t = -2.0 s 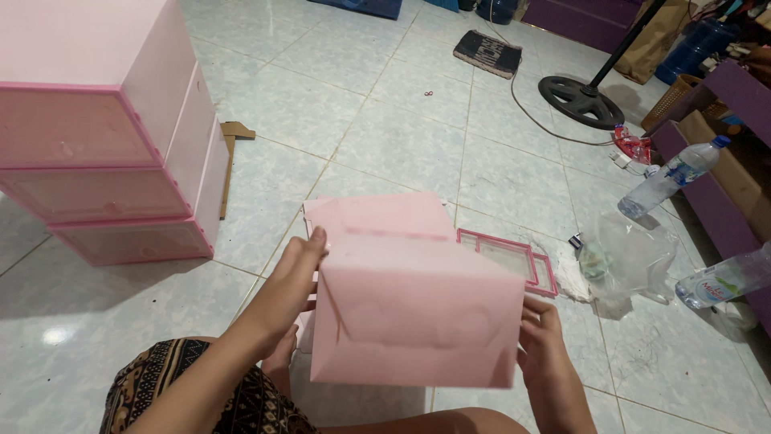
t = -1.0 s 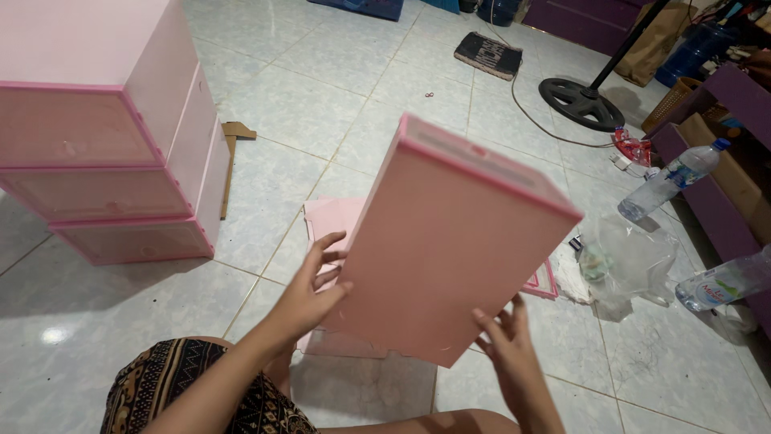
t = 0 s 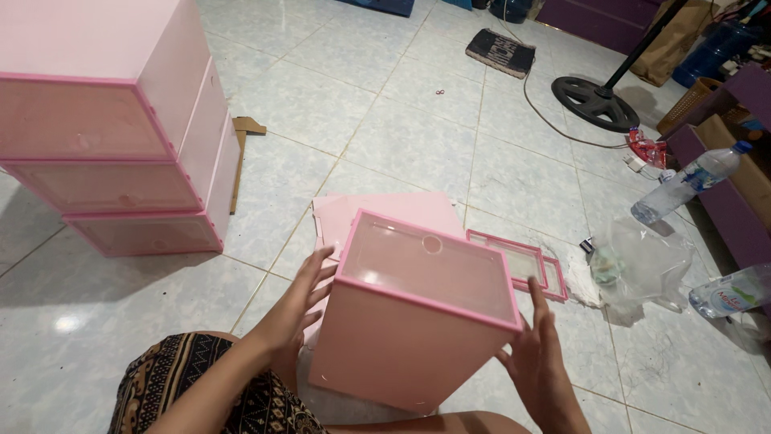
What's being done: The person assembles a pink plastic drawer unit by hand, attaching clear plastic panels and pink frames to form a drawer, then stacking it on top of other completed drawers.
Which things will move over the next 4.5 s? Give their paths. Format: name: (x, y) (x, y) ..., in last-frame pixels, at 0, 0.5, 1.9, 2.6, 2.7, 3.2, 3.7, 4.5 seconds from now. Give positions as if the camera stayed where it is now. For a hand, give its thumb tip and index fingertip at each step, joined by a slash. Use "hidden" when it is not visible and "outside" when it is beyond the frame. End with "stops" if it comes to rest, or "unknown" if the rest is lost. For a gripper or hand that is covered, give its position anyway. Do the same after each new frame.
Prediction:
pink plastic drawer box with clear door: (412, 307) (429, 287) (413, 313) (407, 324) (407, 325) (421, 330) (416, 299) (412, 284)
left hand: (319, 259)/(336, 252) (366, 259)/(362, 252) (419, 241)/(415, 238) (413, 245)/(401, 253) (413, 250)/(399, 259) (403, 249)/(391, 229) (379, 300)/(366, 250) (431, 320)/(424, 296)
right hand: (544, 314)/(531, 281) (510, 293)/(521, 256) (432, 268)/(442, 229) (429, 263)/(431, 235) (435, 263)/(441, 238) (451, 261)/(457, 249) (485, 262)/(500, 288) (444, 319)/(419, 341)

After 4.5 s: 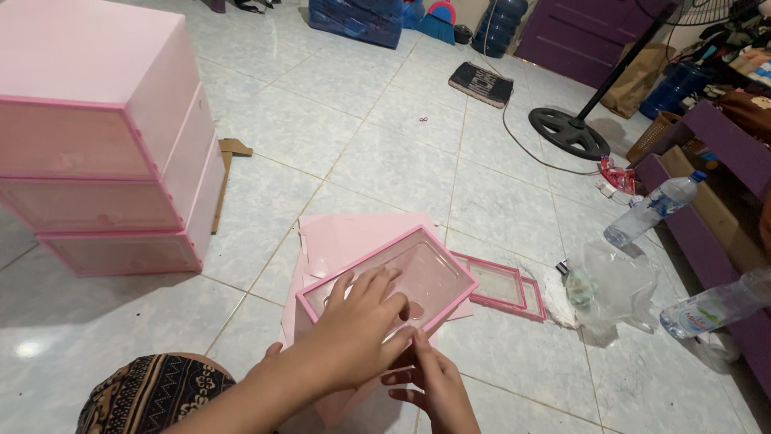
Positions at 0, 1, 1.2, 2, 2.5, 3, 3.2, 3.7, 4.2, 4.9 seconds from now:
pink plastic drawer box with clear door: (392, 301) (377, 297) (375, 299) (374, 299) (370, 300) (374, 303) (375, 298) (347, 195) (75, 36) (18, 6)
left hand: (409, 336)/(402, 313) (355, 323)/(391, 308) (348, 327)/(386, 308) (351, 333)/(383, 299) (358, 334)/(377, 284) (327, 283)/(307, 259) (320, 273)/(314, 269) (261, 203)/(254, 161) outside outside
right hand: (423, 336)/(400, 360) (375, 332)/(381, 304) (375, 338)/(383, 304) (370, 334)/(382, 311) (400, 325)/(413, 297) (430, 318)/(460, 306) (427, 326)/(460, 299) (413, 280)/(473, 218) (213, 170)/(271, 109) (140, 109)/(176, 56)

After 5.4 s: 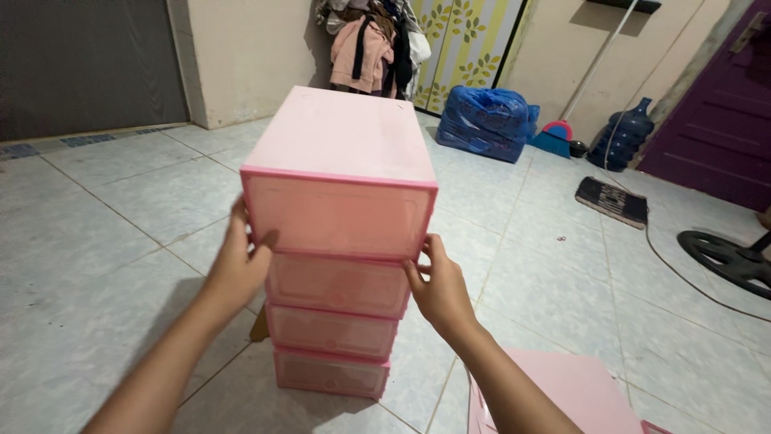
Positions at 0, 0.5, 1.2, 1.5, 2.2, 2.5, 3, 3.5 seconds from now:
flat pink plastic sheet: (560, 395) (560, 395) (560, 395) (560, 395) (560, 395) (560, 395) outside outside
left hand: (270, 234)/(253, 190) (278, 233)/(277, 214) (279, 239)/(250, 213) (327, 261)/(282, 228) (506, 400)/(507, 367) outside outside outside
right hand: (401, 258)/(415, 238) (410, 260)/(426, 256) (410, 277)/(427, 249) (441, 295)/(463, 253) (572, 423)/(572, 399) outside outside outside

